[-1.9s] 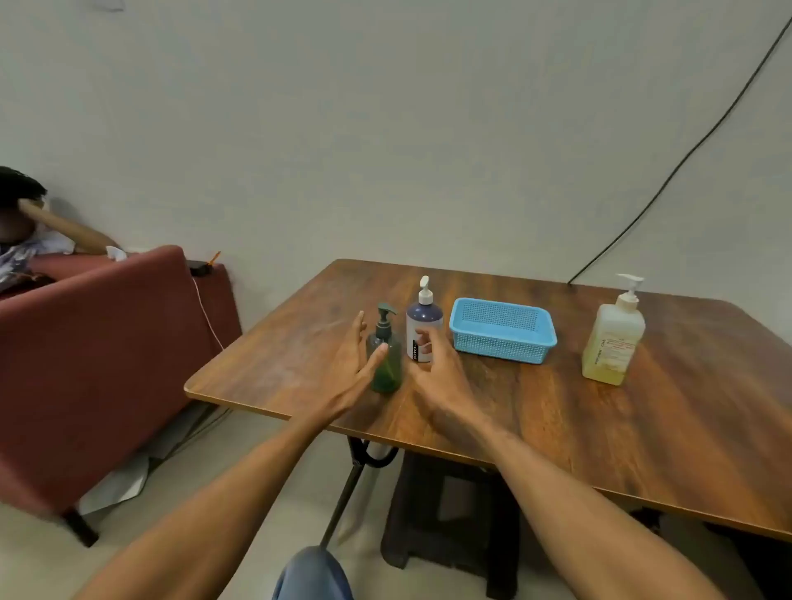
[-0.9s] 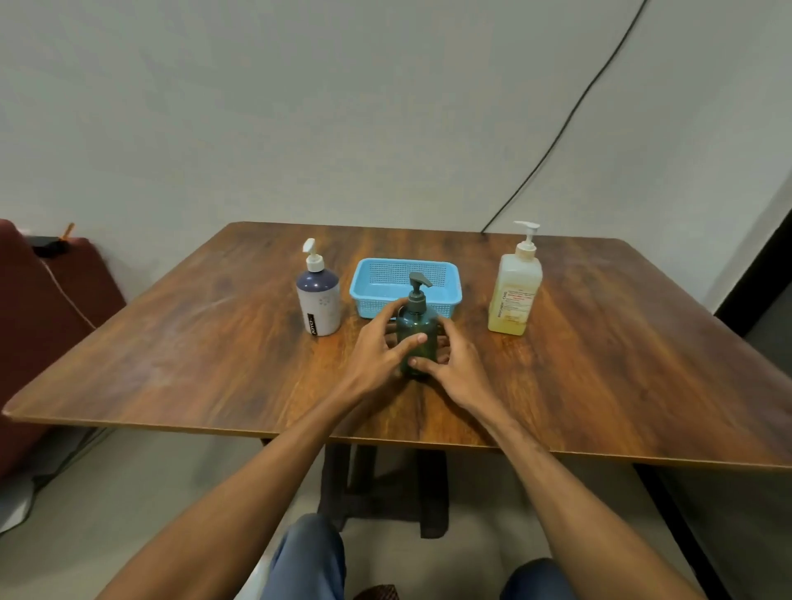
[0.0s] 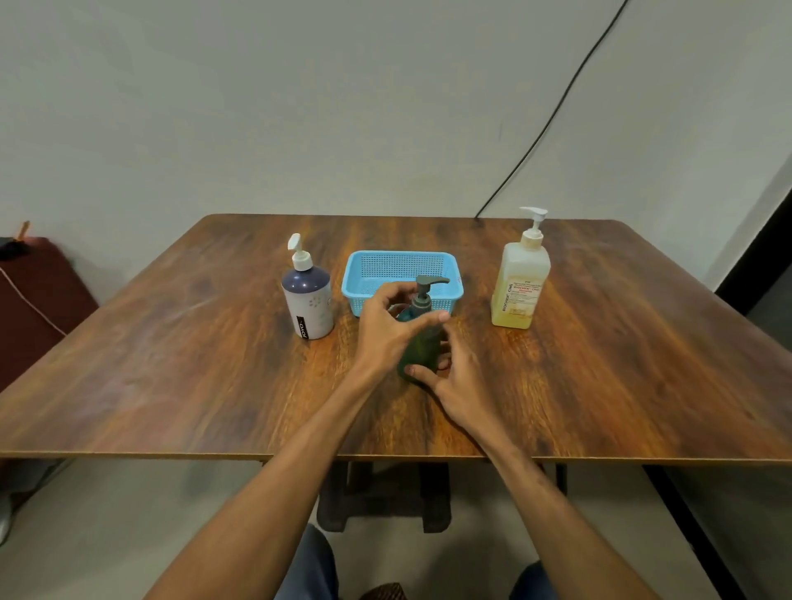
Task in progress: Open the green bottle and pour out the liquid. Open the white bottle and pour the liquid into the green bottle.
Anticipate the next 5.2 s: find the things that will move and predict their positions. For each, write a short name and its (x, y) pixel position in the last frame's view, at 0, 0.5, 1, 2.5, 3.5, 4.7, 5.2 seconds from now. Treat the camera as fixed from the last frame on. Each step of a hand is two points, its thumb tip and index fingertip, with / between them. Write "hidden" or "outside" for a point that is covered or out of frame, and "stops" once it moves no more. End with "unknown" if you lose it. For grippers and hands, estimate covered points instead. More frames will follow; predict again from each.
dark green pump with yellow tube: (422, 298) (420, 297) (420, 296) (348, 215) (339, 369) (314, 371) (314, 371)
left hand: (442, 313)/(421, 290) (443, 310)/(419, 288) (435, 303)/(417, 279) (363, 231)/(343, 209) (362, 376)/(347, 358) (434, 282)/(415, 260) (431, 284)/(411, 262)
right hand: (406, 364)/(431, 317) (407, 364)/(430, 319) (405, 364)/(430, 319) (404, 366)/(427, 322) (404, 367)/(433, 321) (492, 285)/(553, 257) (492, 297)/(536, 272)

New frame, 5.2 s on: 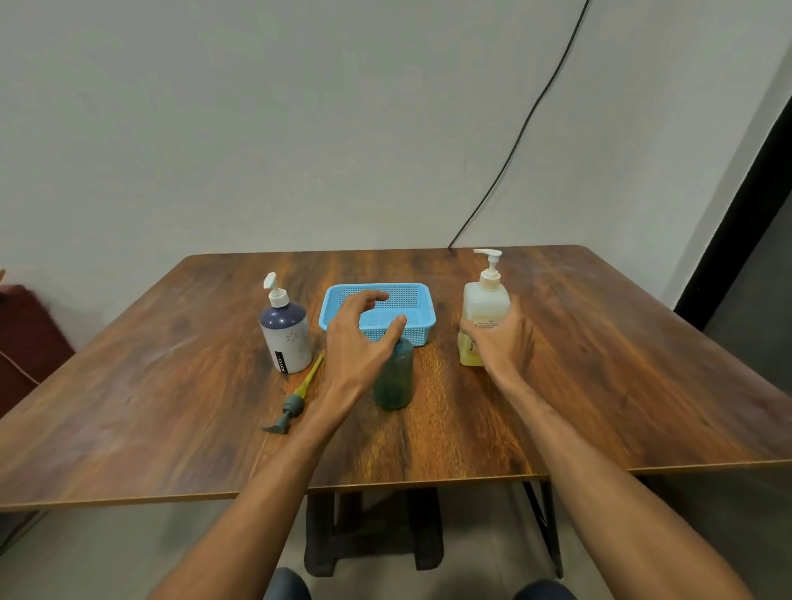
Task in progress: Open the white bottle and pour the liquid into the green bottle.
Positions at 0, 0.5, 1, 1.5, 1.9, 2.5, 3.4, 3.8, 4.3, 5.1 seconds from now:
white rectangular bottle: (484, 323) (470, 364) stops
white pump: (490, 270) (477, 305) (473, 310) (472, 308) (474, 306) (477, 308) (477, 304) (476, 305) (478, 305) (506, 275)
left hand: (400, 314)/(381, 295) (400, 343)/(378, 314) (433, 382)/(418, 349) (488, 371)/(435, 321) (487, 365)/(448, 323) stops
right hand: (461, 323)/(500, 298) (442, 365)/(487, 330) (452, 363)/(493, 319) (454, 317)/(466, 307) (463, 320)/(463, 301) (453, 320)/(479, 313) (460, 320)/(477, 312) (461, 320)/(472, 308) (451, 320)/(477, 305) (491, 287)/(497, 269)

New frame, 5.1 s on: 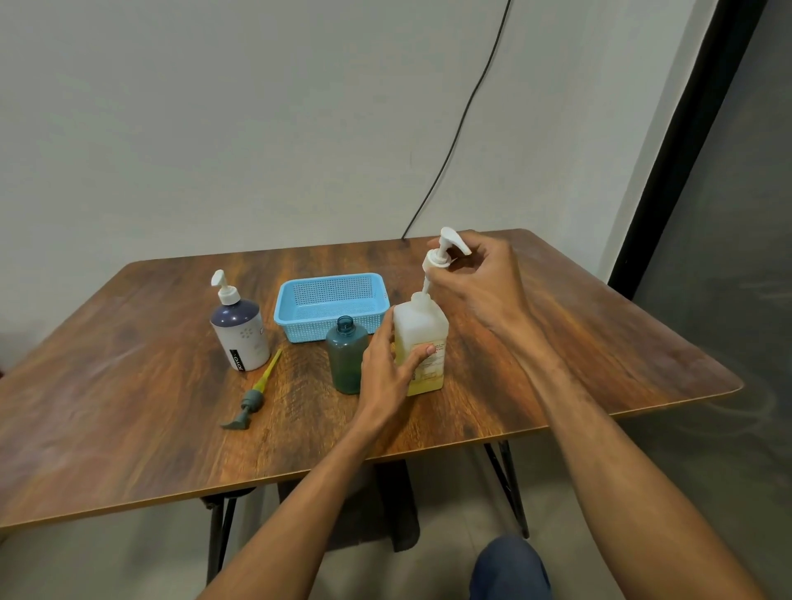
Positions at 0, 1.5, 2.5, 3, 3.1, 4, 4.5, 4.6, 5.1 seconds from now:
green bottle: (348, 356) (348, 356) (348, 356) (347, 354) (348, 353) (331, 350) stops
white rectangular bottle: (421, 346) (420, 346) (420, 345) (408, 339) (407, 335) (396, 314) (398, 309) stops
white pump: (441, 254) (460, 350) (469, 380) stops
left hand: (431, 341)/(398, 304) (433, 340)/(406, 303) (383, 354)/(372, 332) (372, 367)/(329, 330) (370, 366)/(333, 331) (348, 366)/(313, 328) stops
right hand: (431, 267)/(435, 249) (453, 359)/(460, 344) (390, 366)/(428, 311) (387, 361)/(409, 300) (388, 360)/(407, 296) (391, 345)/(378, 284) (392, 339)/(377, 279) stops

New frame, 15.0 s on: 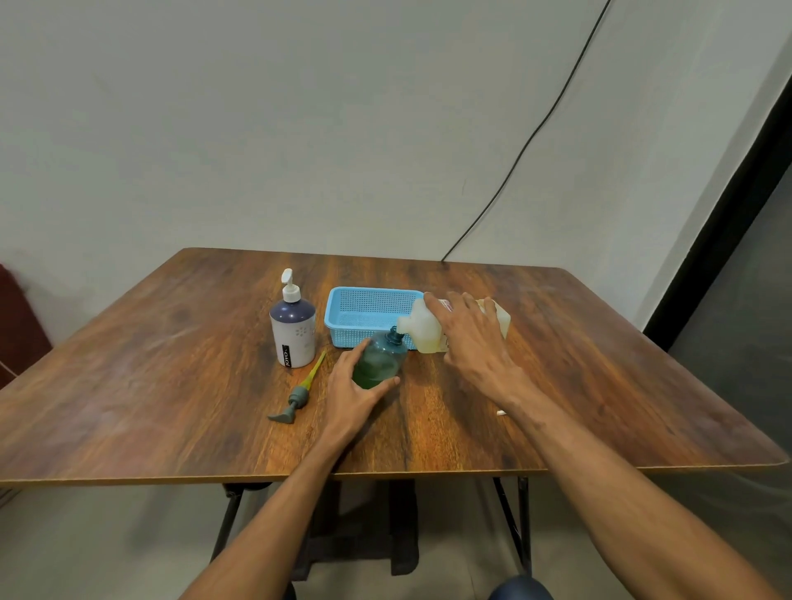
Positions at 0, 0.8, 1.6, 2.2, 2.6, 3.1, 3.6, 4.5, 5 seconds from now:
white rectangular bottle: (454, 324) (453, 324) (455, 324) (455, 324) (454, 323) (454, 323) (454, 321) (440, 341) (449, 357)
right hand: (444, 353)/(431, 293) (444, 354)/(430, 295) (445, 349)/(431, 293) (446, 353)/(430, 294) (444, 351)/(429, 293) (447, 349)/(429, 293) (447, 348)/(430, 291) (428, 372)/(439, 309) (424, 372)/(458, 325)

